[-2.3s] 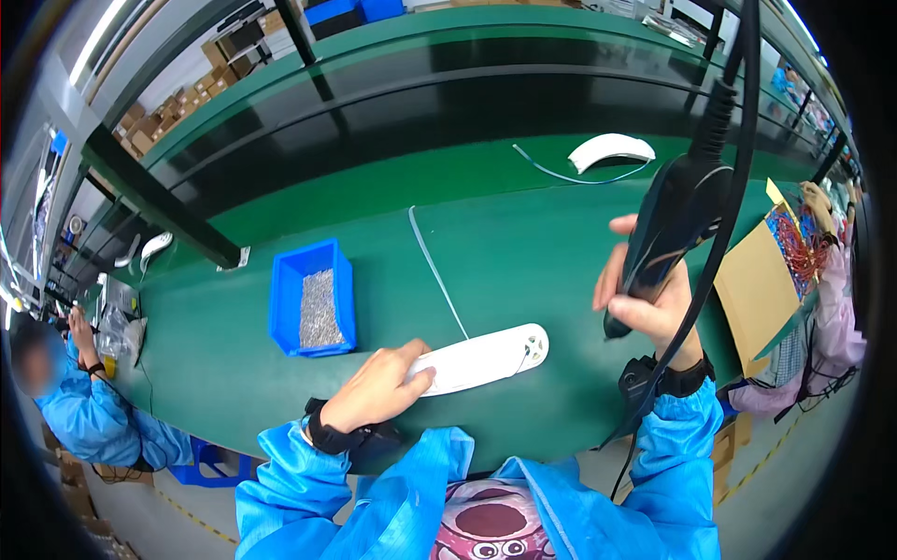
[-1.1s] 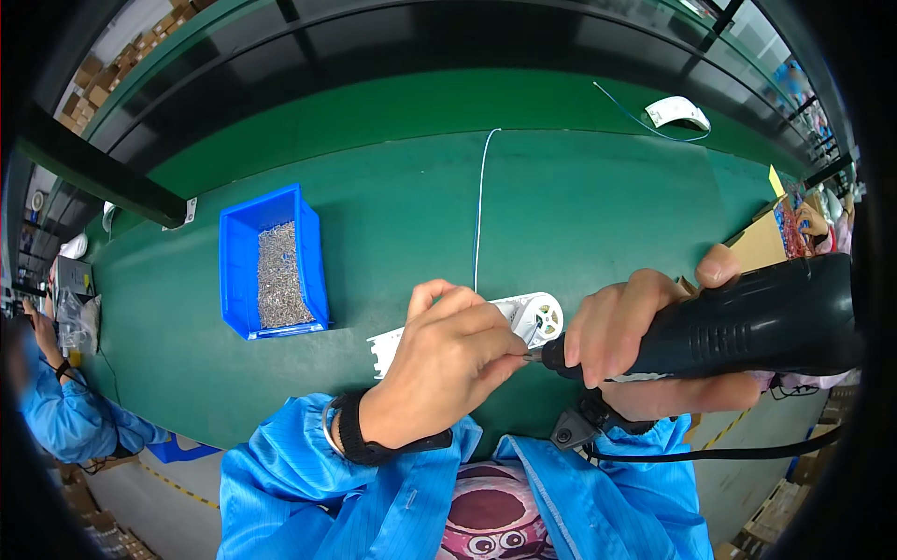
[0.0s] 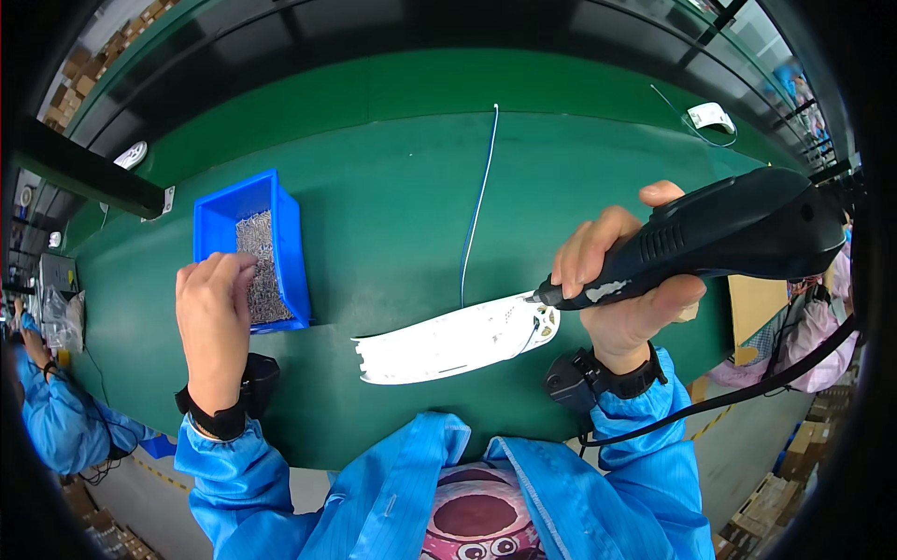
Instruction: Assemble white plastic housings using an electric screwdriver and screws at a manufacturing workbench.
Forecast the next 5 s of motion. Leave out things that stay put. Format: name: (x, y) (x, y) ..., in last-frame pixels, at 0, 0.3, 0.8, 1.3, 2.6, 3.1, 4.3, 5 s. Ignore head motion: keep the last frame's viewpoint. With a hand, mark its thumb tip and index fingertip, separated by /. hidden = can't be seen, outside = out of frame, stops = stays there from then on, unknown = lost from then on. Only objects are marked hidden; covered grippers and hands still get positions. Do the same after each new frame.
black electric screwdriver: (701, 238) (699, 228) (687, 212) (691, 225) (702, 361) (674, 406) (730, 412) (720, 389)
left hand: (241, 270)/(246, 265) (308, 289)/(320, 286) (471, 343)/(469, 342) (476, 349)/(471, 345) (445, 342)/(437, 334) (453, 344)/(446, 335) (513, 381)/(505, 371) (507, 372)/(515, 365)
right hand: (721, 300)/(633, 172) (701, 296)/(619, 178) (683, 277)/(604, 171) (650, 295)/(588, 191) (671, 439)/(612, 262) (616, 473)/(600, 335) (698, 488)/(689, 352) (699, 458)/(675, 317)

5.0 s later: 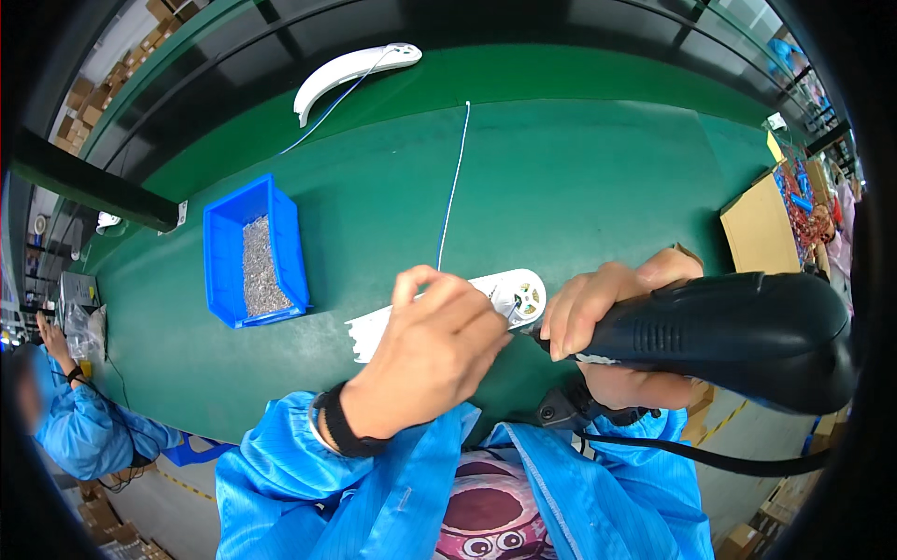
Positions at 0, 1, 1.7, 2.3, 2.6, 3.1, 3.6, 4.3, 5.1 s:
black electric screwdriver: (701, 333) (682, 301) (683, 293) (779, 291) (761, 260) (771, 279) (750, 296) (733, 342) (731, 332)
white plastic housing with wire: (448, 312) (456, 308) (461, 306) (332, 26) outside stops
white plastic housing with wire: (352, 67) (352, 67) (352, 67) (352, 67) (547, 17) (502, 176) (442, 328) (421, 331) (421, 331)
left hand: (492, 343)/(498, 334) (440, 292)/(440, 287) (444, 287)/(438, 282) (334, 46)/(326, 45) (510, 40)/(505, 41) (502, 169)/(487, 158) (395, 322)/(391, 319) (495, 367)/(506, 356) (317, 191)/(316, 113)
right hand: (689, 417)/(637, 259) (690, 374)/(636, 233) (639, 365)/(605, 238) (761, 345)/(728, 224) (741, 312)/(716, 205) (792, 328)/(753, 213) (790, 365)/(717, 209) (750, 419)/(714, 256) (742, 410)/(697, 258)

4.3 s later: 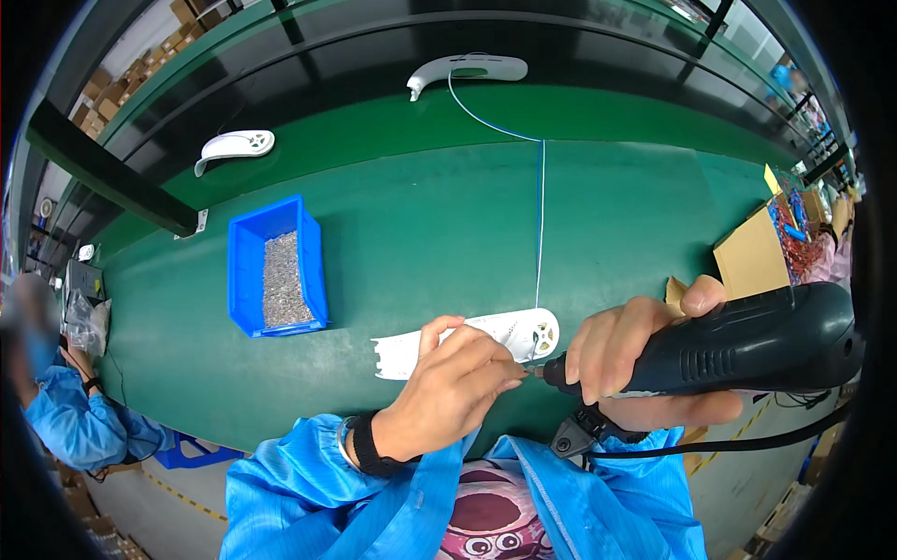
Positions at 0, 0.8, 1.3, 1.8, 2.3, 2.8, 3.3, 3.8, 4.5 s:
black electric screwdriver: (715, 350) (714, 344) (747, 341) (725, 295) (654, 187) (598, 163) (593, 168) (596, 174) (591, 186)
white plastic housing with wire: (234, 146) (234, 146) (313, 116) (423, 273) (423, 273) (423, 273) (428, 271) (431, 274) (413, 263)
left hand: (507, 385)/(518, 375) (350, 216)/(357, 143) (296, 133)/(309, 101) (377, 261)/(386, 223) (273, 287)/(271, 281) (250, 280)/(251, 274) (425, 280)/(425, 273) (433, 280)/(434, 273) (434, 298)/(438, 284)
right hand: (734, 414)/(698, 282) (727, 408)/(685, 285) (773, 401)/(742, 273) (764, 368)/(707, 225) (688, 241)/(599, 136) (585, 212)/(530, 148) (574, 219)/(530, 153) (562, 226)/(521, 165) (659, 272)/(534, 125)

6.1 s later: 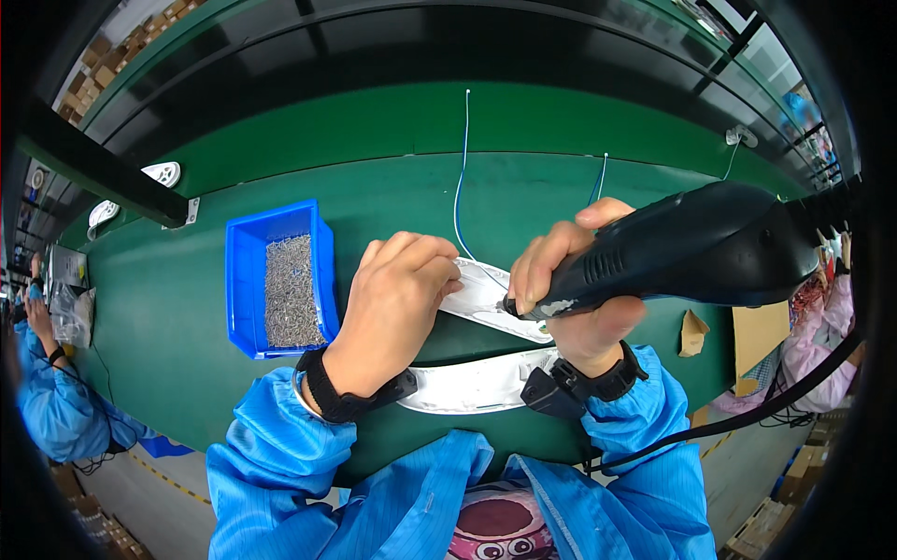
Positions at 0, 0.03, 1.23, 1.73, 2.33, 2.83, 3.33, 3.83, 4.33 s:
black electric screwdriver: (666, 253) (667, 254) (719, 339) (699, 311) (683, 314) (740, 337) (741, 329) (749, 329) (758, 323)
white plastic housing with wire: (474, 294) (474, 294) (466, 291) (482, 294) (480, 288) (458, 89) (683, 119) stops
white plastic housing with wire: hidden hidden (151, 184) (151, 184) (151, 184) (151, 184) (193, 164) (290, 90) (447, 305)
left hand: (448, 287)/(450, 277) (448, 286)/(450, 276) (502, 358)/(521, 280) (451, 315)/(473, 272) (451, 307)/(470, 266) (453, 93)/(449, 44) (192, 154)/(194, 148) (283, 123)/(320, 62) (474, 302)/(512, 248)
right hand: (643, 326)/(563, 206) (640, 326)/(562, 207) (713, 422)/(652, 267) (694, 366)/(633, 253) (661, 374)/(608, 262) (736, 399)/(711, 272) (726, 385)/(702, 265) (746, 377)/(714, 260) (755, 381)/(713, 254)

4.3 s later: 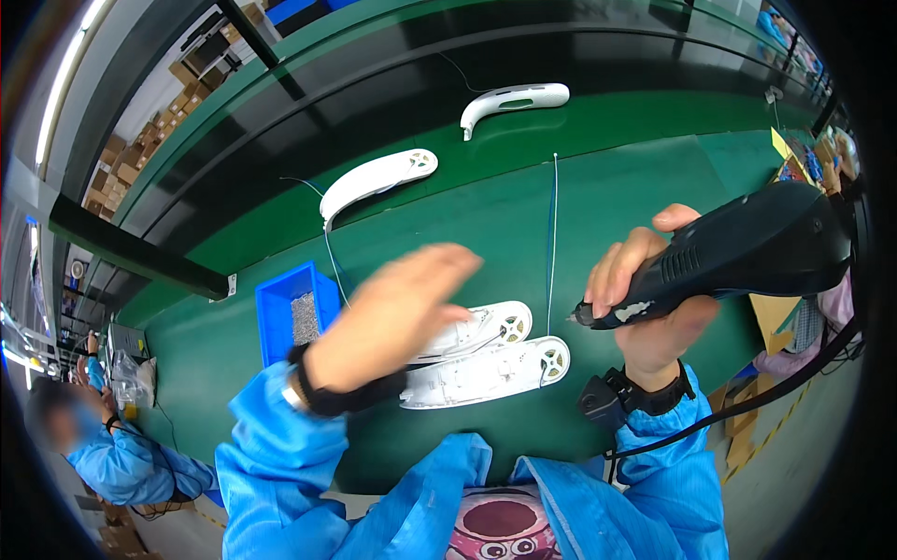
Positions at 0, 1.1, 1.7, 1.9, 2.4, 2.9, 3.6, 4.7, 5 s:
black electric screwdriver: (715, 256) (662, 213) (703, 372) (696, 384) (681, 390) (658, 338) (541, 324) (502, 300) (492, 292)
white plastic housing with wire: (488, 377) (488, 377) (488, 377) (488, 377) (488, 377) (488, 377) (488, 377) (412, 370) (407, 364)
white plastic housing with wire: (455, 332) (455, 332) (455, 332) (455, 332) (455, 332) (420, 325) (295, 188) stops
left hand: (455, 316)/(473, 262) (304, 325)/(298, 326) (511, 404)/(519, 391) (512, 399)/(520, 390) (510, 399)/(512, 389) (403, 317)/(403, 303) (281, 342)/(276, 333) (395, 388)/(395, 381) (390, 377)/(389, 372)
right hand: (720, 321)/(648, 205) (600, 275)/(594, 186) (732, 445)/(674, 315) (721, 455)/(667, 333) (700, 469)/(649, 340) (679, 416)/(607, 270) (548, 398)/(501, 248) (486, 354)/(464, 263) (460, 351)/(457, 268)

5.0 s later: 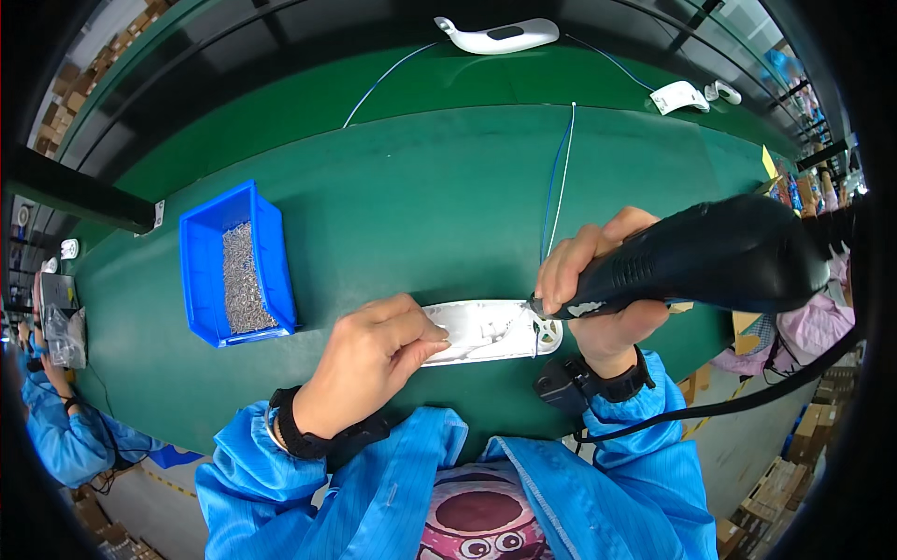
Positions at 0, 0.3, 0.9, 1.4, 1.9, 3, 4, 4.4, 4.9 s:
black electric screwdriver: (687, 263) (697, 266) (667, 335) (631, 309) (609, 301) (598, 319) (598, 286) (584, 278) (614, 271)
white plastic housing with wire: (474, 332) (466, 335) (434, 323) (431, 319) (426, 316) (399, 302) (410, 298) (402, 292) (352, 131)
left hand: (435, 346)/(435, 340) (443, 340)/(449, 325) (470, 346)/(476, 334) (401, 306)/(399, 301) (388, 303)/(396, 299) (446, 339)/(438, 331) (398, 332)/(394, 268) (393, 323)/(385, 266) (358, 162)/(340, 104)
right hand: (665, 337)/(592, 215) (727, 339)/(641, 183) (699, 432)/(639, 254) (626, 386)/(540, 251) (602, 383)/(521, 242) (622, 413)/(557, 247) (607, 354)/(549, 234) (549, 332)/(508, 233) (628, 325)/(593, 216)

